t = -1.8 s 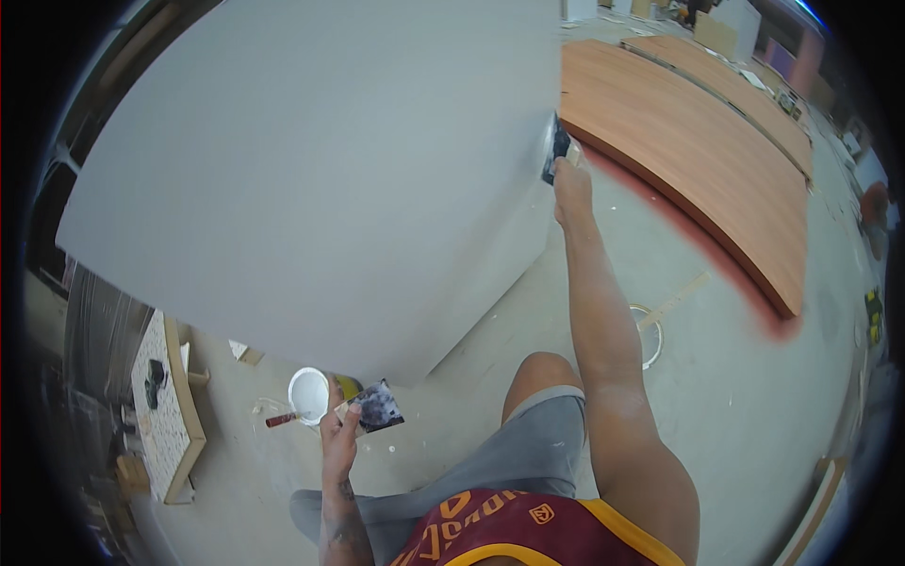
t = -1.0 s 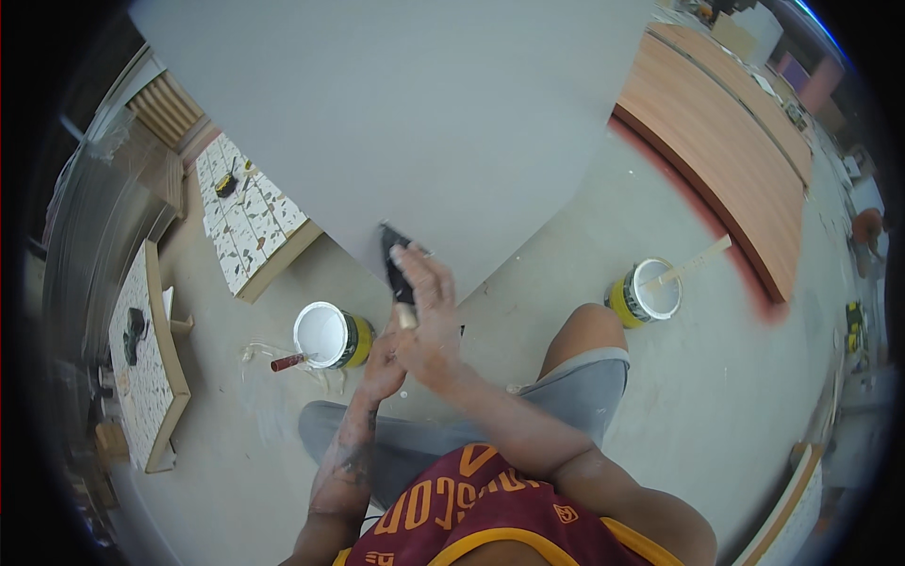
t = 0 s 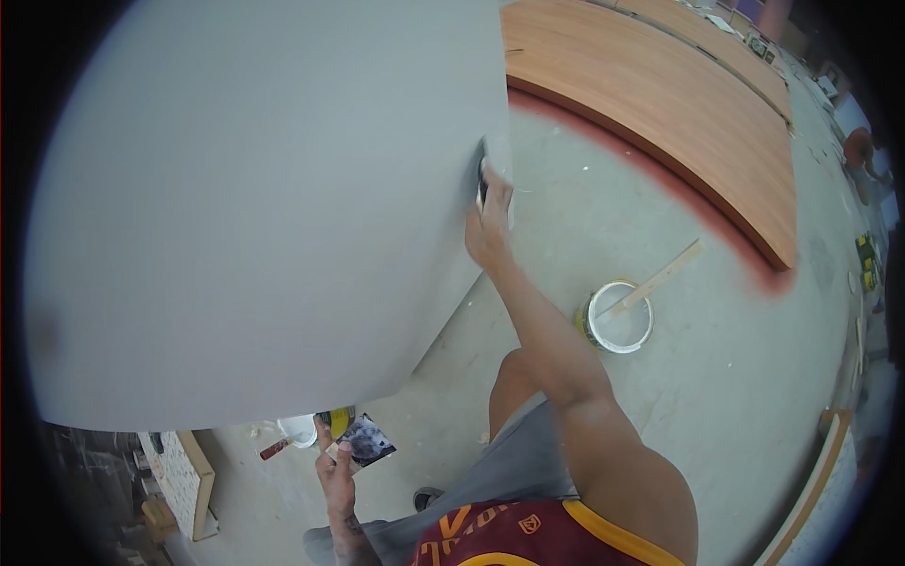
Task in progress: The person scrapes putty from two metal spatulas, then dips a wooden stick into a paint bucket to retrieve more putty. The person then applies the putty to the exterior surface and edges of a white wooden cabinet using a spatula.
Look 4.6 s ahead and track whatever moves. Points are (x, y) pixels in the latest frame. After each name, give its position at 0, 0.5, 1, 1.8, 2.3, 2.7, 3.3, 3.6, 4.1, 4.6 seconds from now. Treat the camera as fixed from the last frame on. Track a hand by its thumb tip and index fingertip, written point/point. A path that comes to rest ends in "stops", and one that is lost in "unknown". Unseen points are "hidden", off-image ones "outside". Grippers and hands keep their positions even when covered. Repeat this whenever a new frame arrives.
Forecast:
metal spatula with taped grip: (363, 443) (355, 445) (366, 437) (325, 448) (298, 454) (277, 475) (265, 468) (294, 465) (261, 473) (344, 513)
dark metal spatula with taped grip: (482, 174) (501, 173) (463, 178) (306, 416) (302, 480) (303, 505) (274, 508) (321, 489) (341, 470) (365, 462)
left hand: (348, 447)/(321, 421) (339, 448)/(311, 422) (347, 438)/(325, 412) (384, 432)/(388, 417) (273, 459)/(282, 446) (259, 476)/(268, 462) (249, 463)/(255, 451) (278, 460)/(285, 450) (249, 486)/(259, 473) (337, 520)/(350, 527)
right hand: (481, 206)/(486, 163) (500, 185)/(499, 169) (470, 213)/(462, 168) (323, 436)/(296, 404) (325, 486)/(288, 488) (325, 515)/(300, 526) (297, 521)/(269, 524) (337, 496)/(309, 503) (350, 477)/(345, 462) (375, 463)/(370, 456)

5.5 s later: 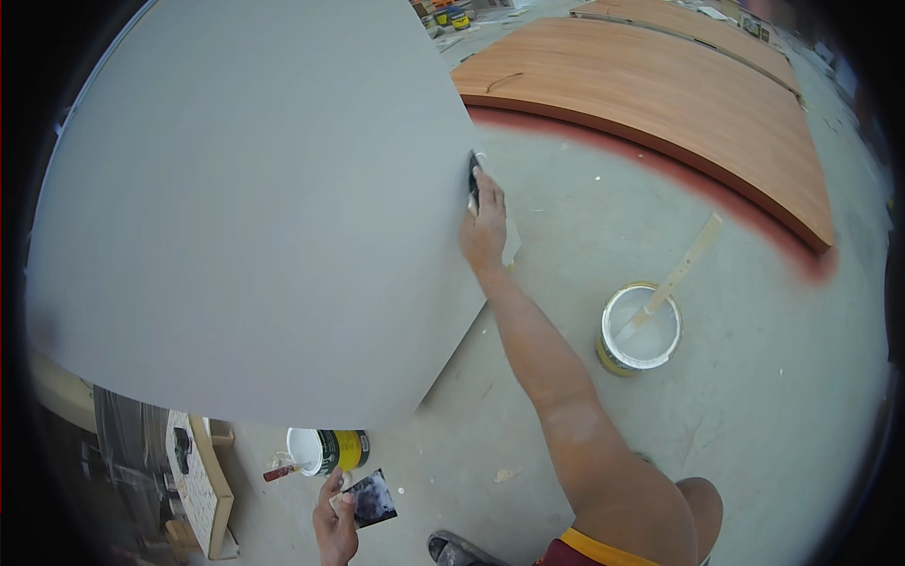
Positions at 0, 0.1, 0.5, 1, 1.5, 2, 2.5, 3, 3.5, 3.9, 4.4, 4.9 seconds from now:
metal spatula with taped grip: (368, 499) (363, 503) (364, 501) (346, 520) (286, 522) (295, 487) (296, 487) (263, 486) (304, 499) (321, 515) stops
dark metal spatula with taped grip: (474, 180) (454, 201) (486, 166) (394, 273) (307, 470) (324, 511) (343, 486) (364, 477) (350, 479) (499, 242) (467, 218) (509, 177)
left hand: (351, 494)/(340, 473) (347, 499)/(336, 478) (352, 496)/(338, 472) (327, 518)/(341, 518) (263, 536)/(278, 523) (280, 500)/(284, 483) (270, 491)/(283, 477) (255, 507)/(268, 499) (298, 506)/(303, 496) (298, 524)/(318, 527) stops
right hand: (475, 201)/(482, 171) (460, 223)/(459, 190) (494, 187)/(489, 159) (408, 301)/(388, 265) (336, 481)/(302, 459) (341, 516)/(319, 524) (352, 478)/(322, 491) (370, 472)/(365, 465) (359, 478)/(349, 471) (500, 252)/(503, 227) (468, 233)/(466, 204) (511, 192)/(509, 175)

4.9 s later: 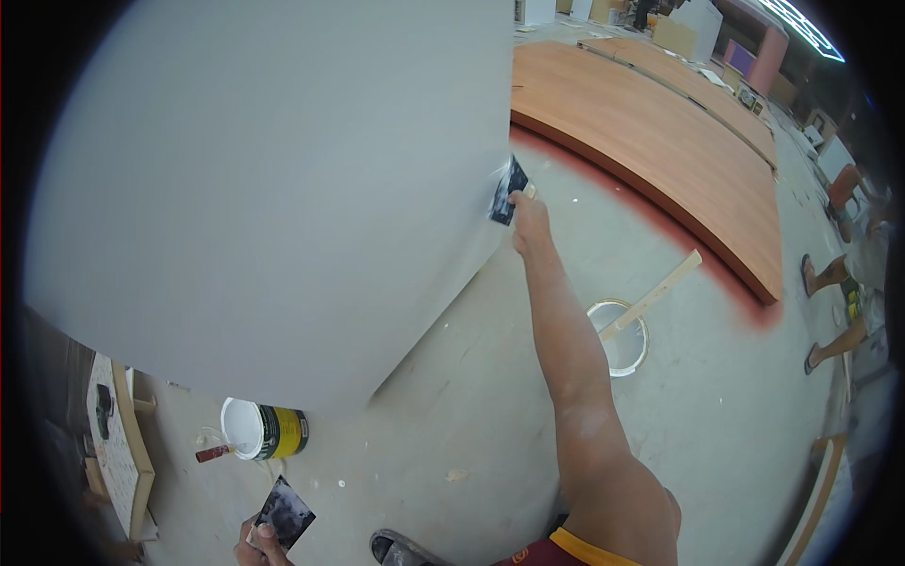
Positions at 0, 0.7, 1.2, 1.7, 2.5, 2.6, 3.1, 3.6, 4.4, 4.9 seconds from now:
metal spatula with taped grip: (283, 515) (269, 537) (254, 529) (270, 520) (264, 526) (264, 526) (262, 532) (262, 536) (272, 522) (253, 506)
dark metal spatula with taped grip: (511, 191) (371, 327) (438, 324) (506, 201) (500, 213) (485, 233) (325, 420) (536, 257) (451, 241) (304, 447)
left hand: (260, 523)/(272, 521) (243, 554)/(258, 546) (231, 553)/(247, 546) (241, 535)/(259, 534) (236, 533)/(251, 533) (231, 533)/(248, 533) (226, 536)/(250, 546) (228, 548)/(254, 557) (238, 535)/(257, 537) (222, 518)/(243, 513)
right hand: (511, 205)/(510, 189) (377, 348)/(364, 311) (429, 335)/(437, 307) (497, 219)/(512, 189) (499, 230)/(500, 202) (484, 256)/(486, 218) (340, 439)/(315, 405) (537, 253)/(540, 243) (448, 261)/(454, 226) (327, 451)/(307, 420)

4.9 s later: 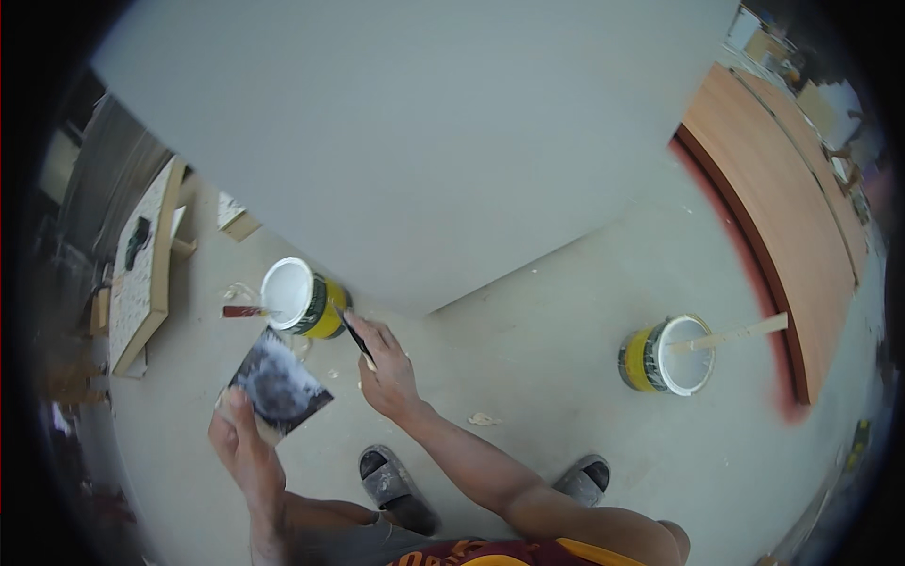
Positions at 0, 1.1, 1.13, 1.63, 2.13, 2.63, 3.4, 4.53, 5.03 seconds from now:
metal spatula with taped grip: (277, 386) (271, 374) (273, 378) (273, 394) (261, 399) (259, 404) (259, 405) (258, 398) (257, 397)
dark metal spatula with taped grip: (356, 337) (600, 246) (630, 229) (661, 185) (419, 268) (585, 242) (659, 38) (606, 63) (584, 126)
left hand: (234, 390)/(259, 390) (235, 379)/(251, 358) (229, 385)/(245, 364) (226, 402)/(243, 387) (216, 407)/(232, 393) (210, 417)/(225, 401) (213, 415)/(233, 387) stops
right hand: (379, 350)/(374, 310) (577, 271)/(601, 245) (616, 246)/(642, 228) (657, 182)/(655, 171) (419, 300)/(430, 248) (585, 237)/(584, 229) (663, 81)/(674, 13) (649, 69)/(625, 67) (613, 134)/(599, 101)

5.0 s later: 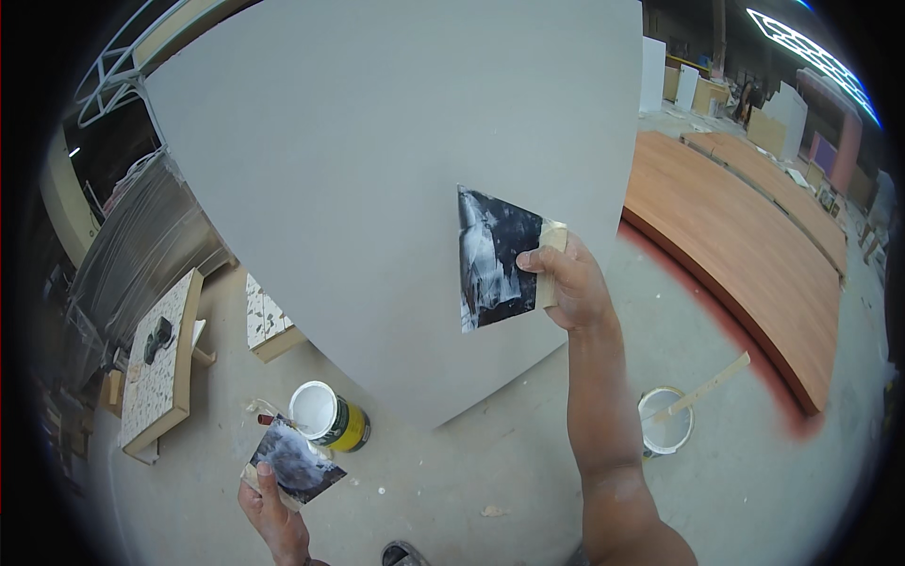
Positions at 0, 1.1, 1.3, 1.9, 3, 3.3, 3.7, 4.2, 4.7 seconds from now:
metal spatula with taped grip: (296, 461) (300, 458) (336, 421) (306, 432) (347, 441) (333, 438) (326, 442) (330, 437) (319, 437)
dark metal spatula with taped grip: (503, 260) (439, 334) (408, 397) (418, 436) (404, 462) (407, 438) (559, 138) outside outside
left hand: (259, 464)/(275, 453) (263, 461)/(280, 451) (299, 425)/(316, 414) (274, 440)/(288, 426) (314, 436)/(328, 425) (311, 435)/(323, 436) (302, 441)/(315, 451) (302, 436)/(314, 441) (293, 439)/(308, 434)
right hand: (522, 260)/(512, 239) (470, 349)/(460, 302) (421, 418)/(410, 381) (423, 445)/(413, 422) (414, 470)/(399, 442) (427, 454)/(411, 428) (597, 126)/(578, 99) outside outside

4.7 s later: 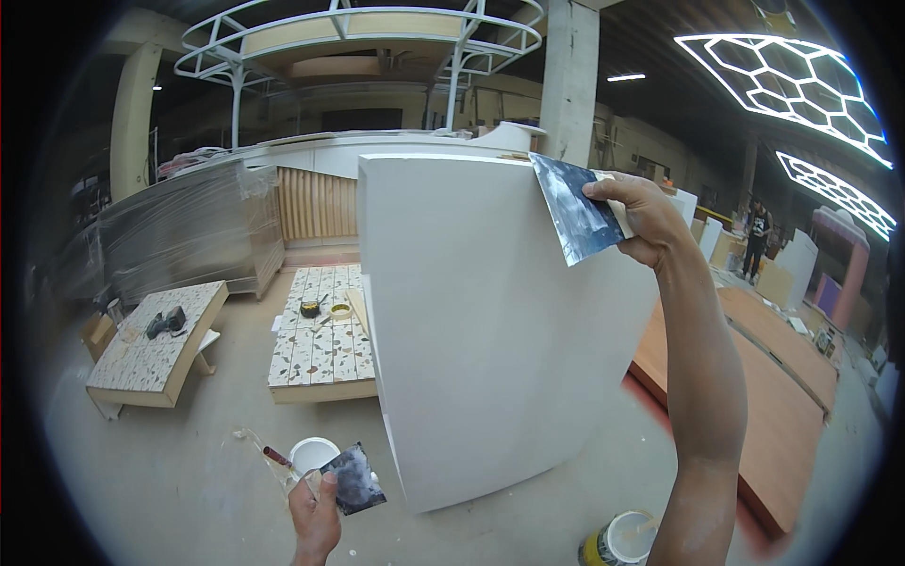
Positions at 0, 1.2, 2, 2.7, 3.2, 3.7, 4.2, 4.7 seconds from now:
metal spatula with taped grip: (349, 480) (325, 480) (365, 500) (387, 524) (375, 503) (385, 508) (389, 516) (400, 509)
dark metal spatula with taped grip: (578, 208) (395, 503) (414, 532) (434, 518) (453, 496) (436, 509) (432, 527) (443, 522)
left hand: (330, 474)/(337, 475) (289, 475)/(307, 465) (356, 516)/(350, 501) (403, 527)/(387, 525) (341, 490)/(357, 491) (376, 503)/(378, 498) (385, 511)/(388, 518) (389, 503)/(391, 506)
right hand: (588, 185)/(582, 187) (406, 518)/(400, 503) (426, 522)/(415, 508) (445, 508)/(431, 496) (460, 509)/(453, 491) (427, 530)/(425, 500) (425, 539)/(415, 512) (435, 530)/(433, 495)

